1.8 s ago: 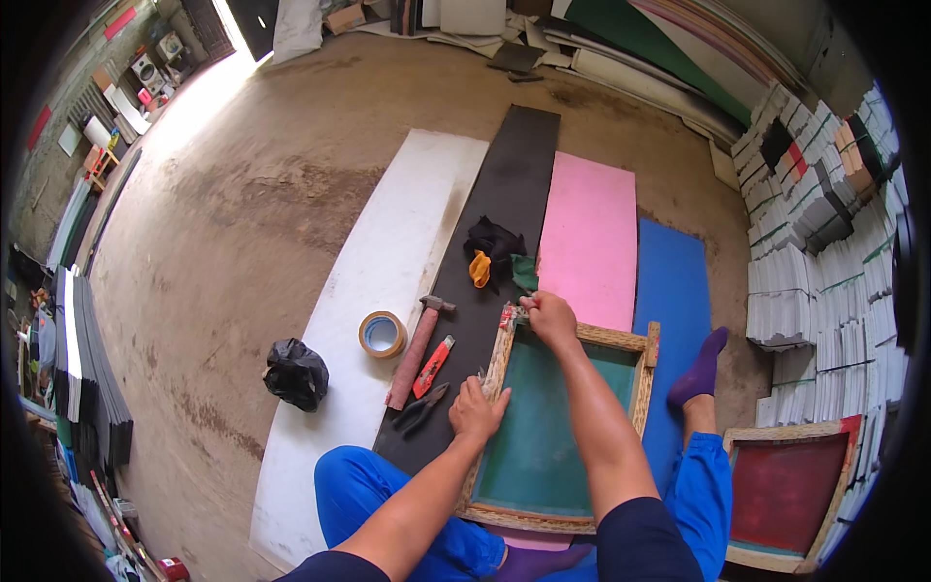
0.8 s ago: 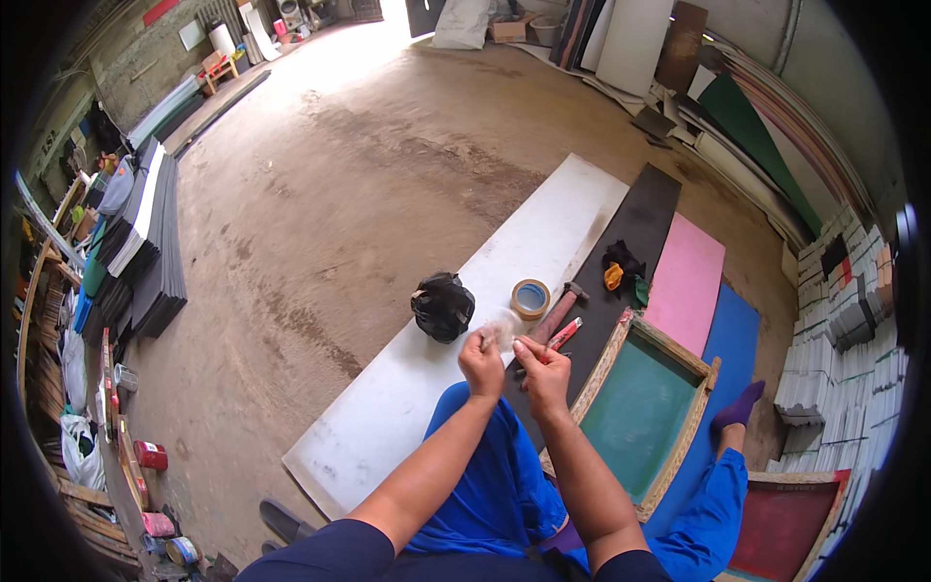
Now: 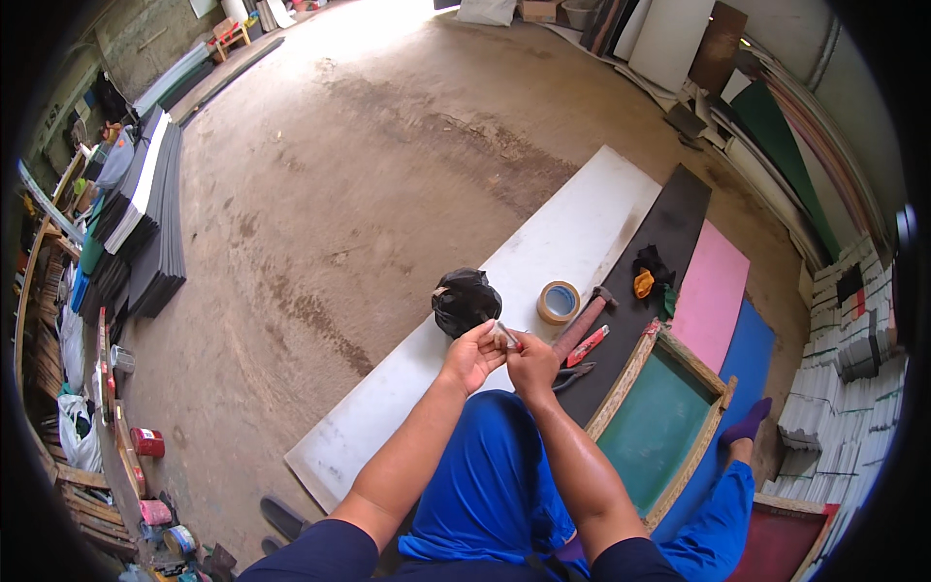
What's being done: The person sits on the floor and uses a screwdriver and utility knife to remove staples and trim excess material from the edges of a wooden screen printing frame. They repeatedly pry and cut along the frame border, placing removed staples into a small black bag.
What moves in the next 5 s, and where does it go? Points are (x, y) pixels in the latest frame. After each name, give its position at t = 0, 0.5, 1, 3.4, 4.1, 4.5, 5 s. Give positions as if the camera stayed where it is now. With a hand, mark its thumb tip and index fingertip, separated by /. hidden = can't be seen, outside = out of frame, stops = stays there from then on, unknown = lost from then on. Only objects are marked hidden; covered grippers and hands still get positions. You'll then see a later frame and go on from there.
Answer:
red-handled screwdriver: (511, 338) (472, 305) (466, 301) (681, 358) (687, 361) (688, 363) (686, 430)
crumpled wad of whitish used tape: (492, 335) (453, 302) (442, 306) hidden hidden hidden hidden
left hand: (489, 322)/(503, 329) (456, 319)/(445, 331) (445, 323)/(443, 328) (650, 342)/(655, 333) (651, 324)/(645, 319) (612, 381)/(596, 369) (590, 391)/(578, 393)
right hand: (509, 343)/(508, 331) (469, 305)/(470, 296) (459, 317)/(471, 324) (673, 360)/(680, 360) (684, 361)/(687, 362) (684, 367)/(693, 362) (683, 434)/(698, 426)

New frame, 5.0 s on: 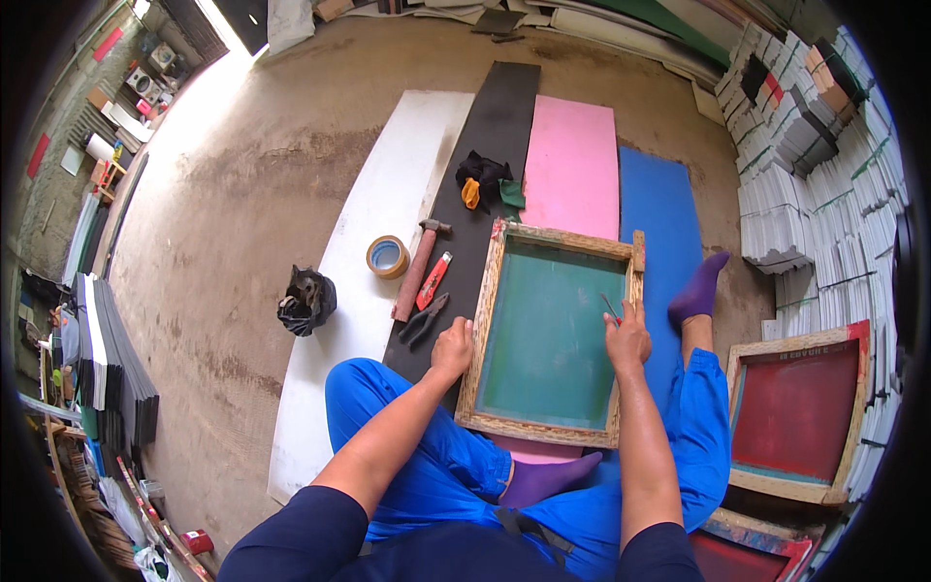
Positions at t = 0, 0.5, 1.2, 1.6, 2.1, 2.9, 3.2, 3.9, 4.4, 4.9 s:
wooden screen printing frame with green mesh: (553, 332) (554, 332) (558, 339) (555, 333) (558, 332) (556, 289) (554, 289) (562, 303) (574, 298) (578, 302)
red-handled screwdriver: (612, 313) (562, 348) (514, 362) (531, 360) (625, 359) (625, 346) (606, 352) (582, 374) (629, 361) (563, 385)
left hand: (471, 322)/(464, 329) (474, 338)/(465, 339) (469, 362)/(458, 364) (471, 372)/(461, 368) (483, 368)/(463, 361) (468, 316)/(457, 288) (467, 335)/(437, 324) (463, 289)/(439, 272) (473, 337)/(471, 339) (479, 354)/(479, 342)
right hand: (609, 318)/(627, 302) (558, 349)/(572, 339) (511, 373)/(523, 367) (524, 370)/(536, 367) (617, 366)/(643, 354) (608, 343)/(629, 329) (596, 359)/(611, 333) (565, 381)/(584, 366) (620, 369)/(642, 344) (552, 390)/(567, 375)

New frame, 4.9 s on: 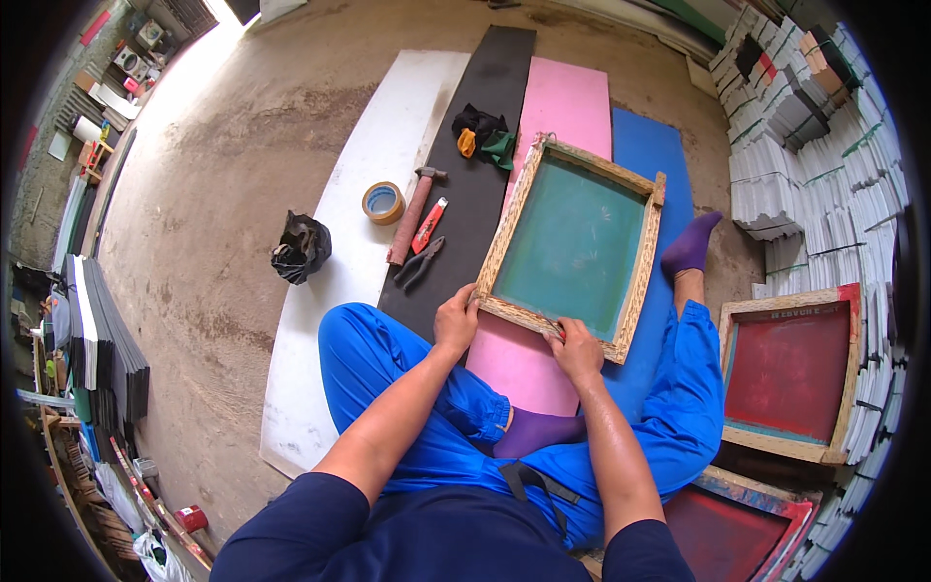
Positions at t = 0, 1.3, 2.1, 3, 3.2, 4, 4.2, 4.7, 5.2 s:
red-handled screwdriver: (559, 330) (543, 316) (526, 311) (525, 314) (526, 314) (492, 331) (472, 320) (435, 287) (437, 300)
small scrap of tape: hidden hidden hidden hidden hidden (449, 308) (421, 297) (282, 255) hidden
left hand: (474, 298)/(474, 286) (490, 314)/(493, 300) (496, 314)/(496, 307) (488, 305)/(487, 302) (491, 310)/(489, 305) (448, 296)/(449, 300) (418, 286)/(423, 290) (301, 244)/(300, 250) (332, 231)/(329, 247)
right hand: (548, 334)/(562, 320) (532, 326)/(544, 316) (517, 320)/(528, 308) (518, 321)/(527, 309) (517, 321)/(526, 307) (494, 343)/(499, 334) (475, 337)/(482, 327) (431, 302)/(449, 289) (432, 229)/(438, 221)

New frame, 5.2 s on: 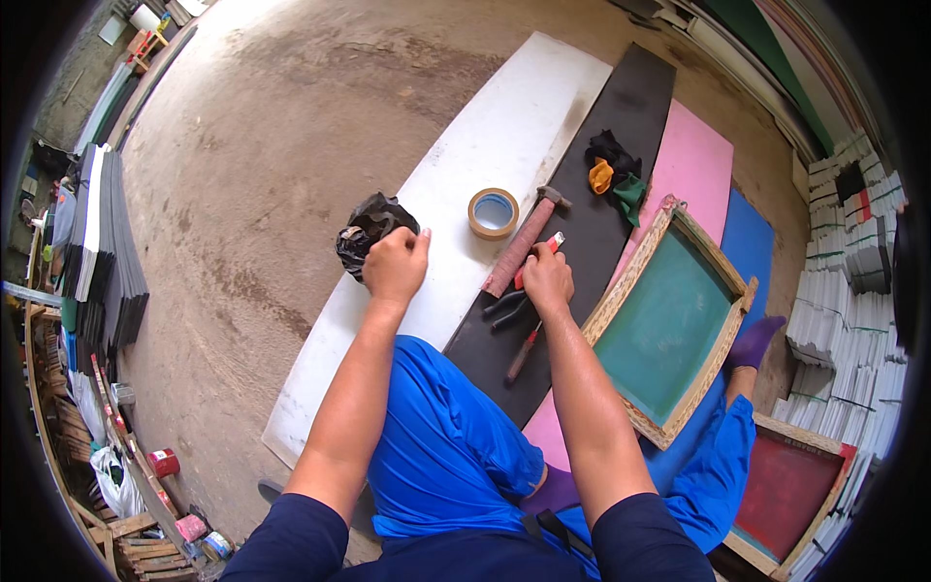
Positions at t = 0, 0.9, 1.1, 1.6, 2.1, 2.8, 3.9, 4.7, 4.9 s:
red utility knife: (547, 250) (629, 375) (615, 393) (583, 401) (585, 399) (583, 393) (563, 401) (554, 396) (551, 394)
left hand: (426, 231)/(413, 247) (561, 358)/(556, 348) (567, 370)/(563, 356) (574, 376)/(574, 373) (591, 378)/(586, 376) (588, 360)/(582, 367) (568, 373)/(571, 370) (564, 370)/(564, 364) (565, 375)/(564, 369)
right hand: (532, 257)/(538, 249) (626, 373)/(625, 358) (609, 393)/(610, 378) (576, 406)/(574, 396) (574, 408)/(573, 396) (579, 402)/(573, 406) (551, 407)/(553, 400) (542, 402)/(543, 398) (539, 400)/(541, 395)

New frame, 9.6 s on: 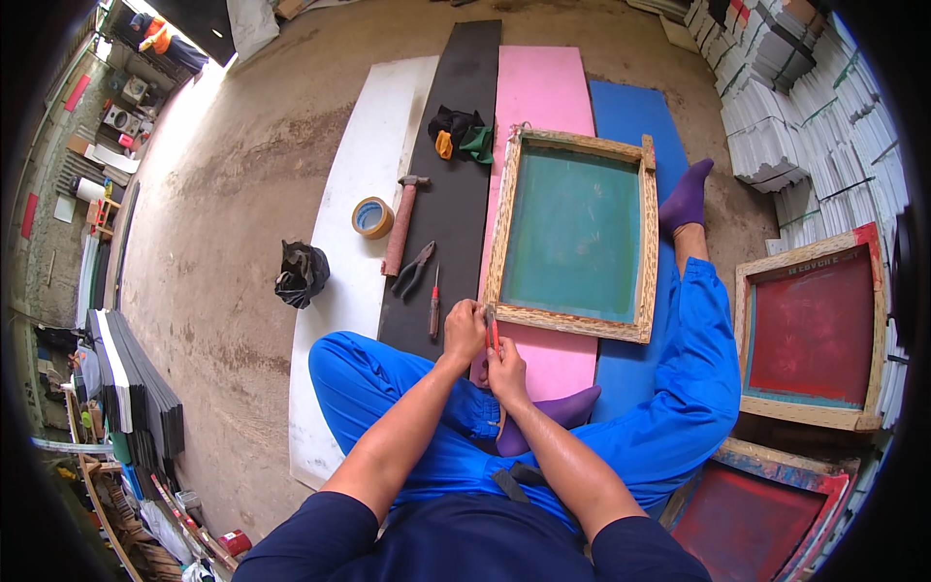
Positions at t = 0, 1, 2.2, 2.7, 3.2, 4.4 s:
wooden screen printing frame with green mesh: (575, 233) (575, 233) (575, 233) (575, 233) (575, 233) (564, 255)
red utility knife: (492, 333) (485, 318) (406, 297) (418, 297) (446, 295) (534, 301)
left hand: (480, 308)/(477, 310) (444, 293)/(446, 297) (303, 268)/(305, 273) (303, 262)/(302, 266) (407, 262)/(403, 267) (483, 311)/(468, 305)
right hand: (490, 347)/(491, 341) (485, 335)/(486, 328) (408, 305)/(412, 311) (419, 310)/(417, 303) (444, 309)/(448, 290) (535, 316)/(543, 314)

